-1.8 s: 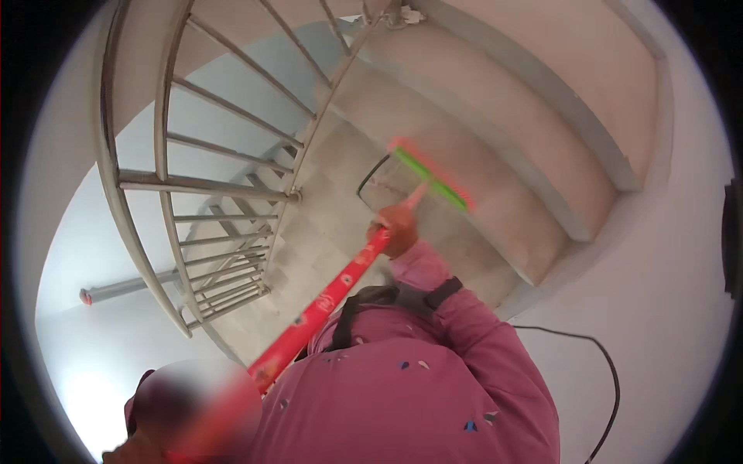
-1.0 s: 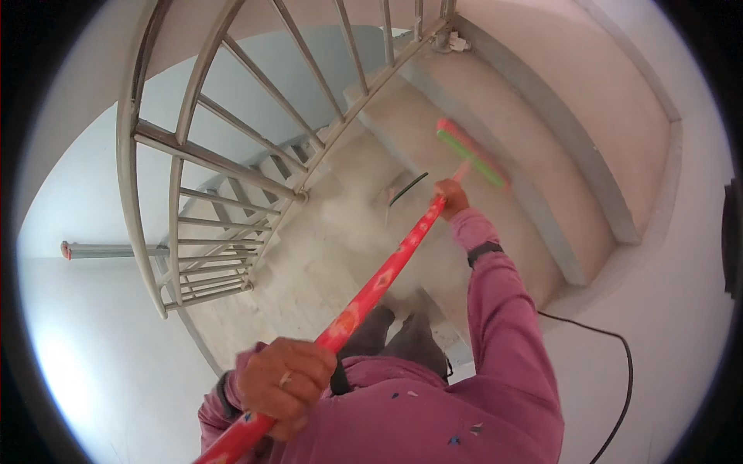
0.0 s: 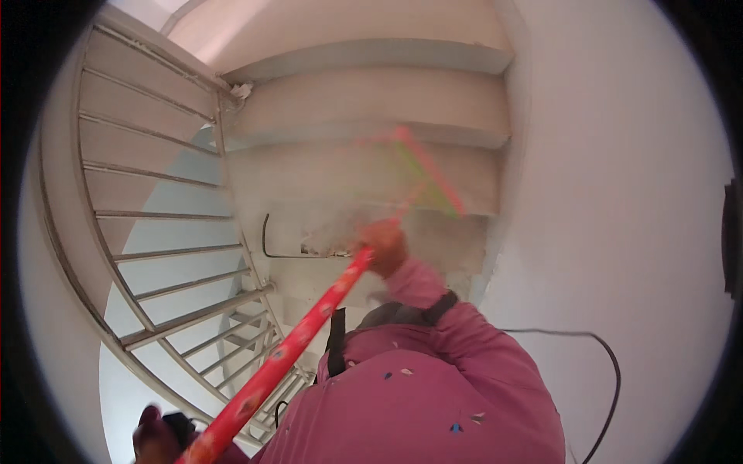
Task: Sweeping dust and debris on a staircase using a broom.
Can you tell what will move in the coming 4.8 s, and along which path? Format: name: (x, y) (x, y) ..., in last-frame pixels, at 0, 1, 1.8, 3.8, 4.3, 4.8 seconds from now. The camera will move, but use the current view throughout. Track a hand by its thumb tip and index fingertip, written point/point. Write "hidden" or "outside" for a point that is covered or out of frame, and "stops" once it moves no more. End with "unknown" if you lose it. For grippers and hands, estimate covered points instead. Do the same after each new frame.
red-handled broom with green and pink head: (353, 271) (366, 228) (266, 295) (202, 170) (248, 204) (281, 240)
right hand: (354, 246)/(365, 247) (396, 210)/(403, 210) (297, 267)/(302, 260) (224, 179)/(229, 173) (265, 198)/(275, 192) (315, 219)/(320, 218)

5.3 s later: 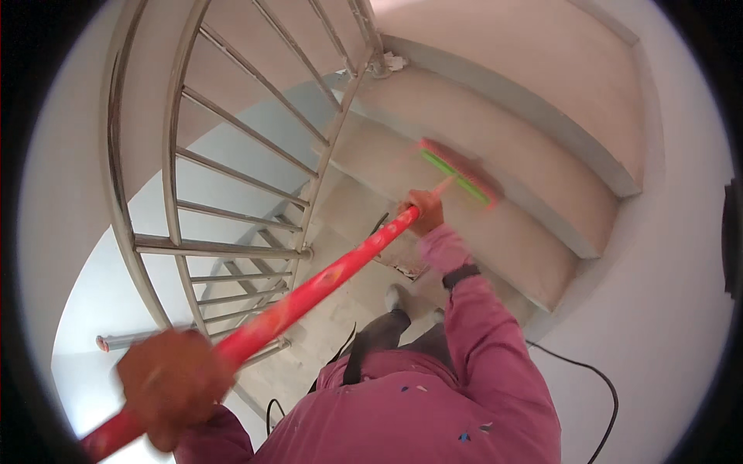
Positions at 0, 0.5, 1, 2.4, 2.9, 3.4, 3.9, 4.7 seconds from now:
red-handled broom with green and pink head: (388, 234) (345, 180) (291, 140) (273, 171) (494, 123) (579, 185) (562, 228) (562, 230)
long-handled metal dustpan: (402, 255) (402, 255) (402, 255) (402, 255) (387, 246) (374, 238) (404, 241) (376, 299)
right hand: (389, 218)/(399, 217) (362, 174)/(376, 175) (334, 151)/(340, 148) (340, 169)/(346, 168) (466, 139)/(474, 143) (569, 181)/(571, 192) (541, 205)/(550, 217) (585, 226)/(589, 237)

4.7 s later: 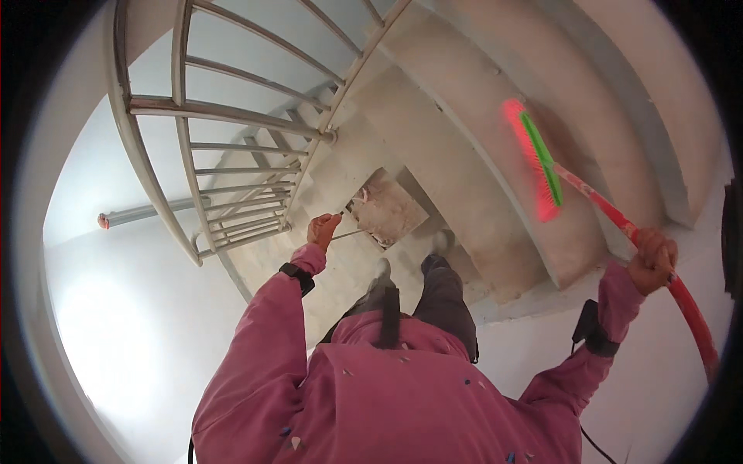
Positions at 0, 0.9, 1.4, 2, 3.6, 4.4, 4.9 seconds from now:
red-handled broom with green and pink head: (633, 232) (588, 274) (561, 292) (414, 146) (399, 339) (355, 287) (332, 261)
left hand: (337, 217)/(331, 228) (384, 234)/(387, 220) (332, 262)/(340, 263) (165, 262)/(155, 183) (173, 410)/(166, 384) (188, 346)/(187, 337) (172, 351)/(170, 341)
right hand: (659, 245)/(655, 259) (616, 280)/(604, 282) (603, 259)/(593, 259) (422, 185)/(427, 188) (428, 268)/(431, 277) (392, 241)/(399, 247) (373, 213)/(385, 214)

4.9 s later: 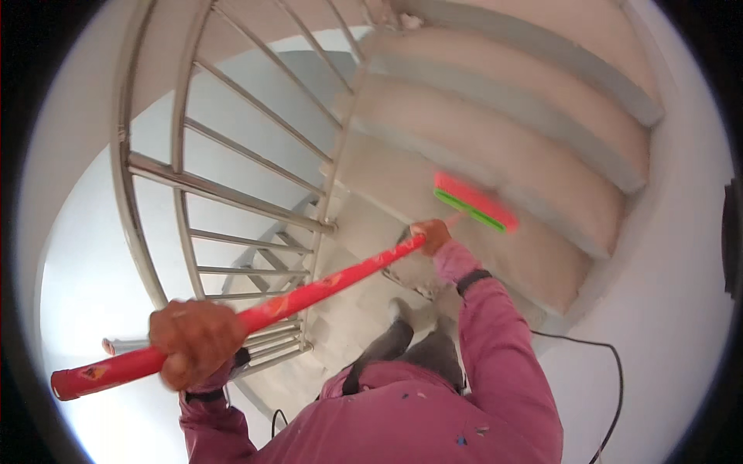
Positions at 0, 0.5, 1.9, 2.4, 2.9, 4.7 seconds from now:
red-handled broom with green and pink head: (392, 254) (276, 202) (288, 254) (268, 224) (320, 227) (408, 300)
left hand: (174, 371)/(175, 369) (96, 314)/(109, 320) (198, 373)/(207, 381) (161, 321)/(143, 330) (136, 242)/(109, 255) outside
right hand: (405, 240)/(417, 235) (312, 195)/(323, 190) (327, 250)/(329, 242) (292, 230)/(296, 221) (332, 228)/(342, 223) (390, 267)/(399, 269)

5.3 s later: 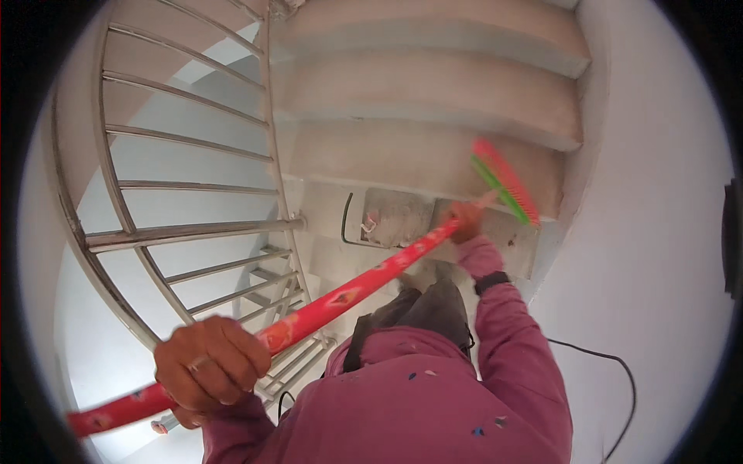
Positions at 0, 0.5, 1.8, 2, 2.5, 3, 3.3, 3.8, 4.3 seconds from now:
red-handled broom with green and pink head: (427, 244) (315, 301) (292, 233) (286, 205) (286, 210) (392, 259) (423, 275) (493, 279) (502, 275)
left hand: (227, 427)/(218, 403) outside outside (234, 399)/(252, 395) (148, 432)/(162, 433) outside outside outside outside
right hand: (444, 213)/(452, 218) (342, 268)/(350, 267) (320, 201)/(323, 194) (302, 192)/(302, 187) (316, 198)/(324, 190) (388, 217)/(401, 217) (405, 242)/(414, 242) (487, 229)/(495, 234) (483, 236)/(490, 236)

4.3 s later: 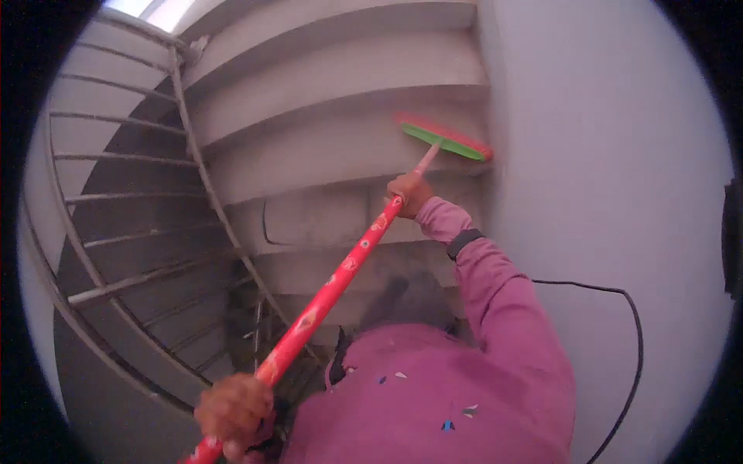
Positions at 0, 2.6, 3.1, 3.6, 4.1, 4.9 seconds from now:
red-handled broom with green and pink head: (381, 225) (242, 240) (299, 76) (477, 74) (460, 81) (486, 63)
long-handled metal dustpan: (325, 218) (325, 218) (325, 218) (304, 236) (303, 262) (319, 303)
left hand: (248, 440)/(245, 437) (111, 408)/(132, 406) (108, 304)/(110, 283) (287, 203)/(287, 206) (271, 324)/(279, 335) (309, 320)/(317, 326)
right hand: (385, 200)/(392, 198) (302, 200)/(309, 195) (285, 151)/(297, 149) (427, 83)/(444, 86) (415, 99)/(428, 100) (465, 65)/(477, 73)

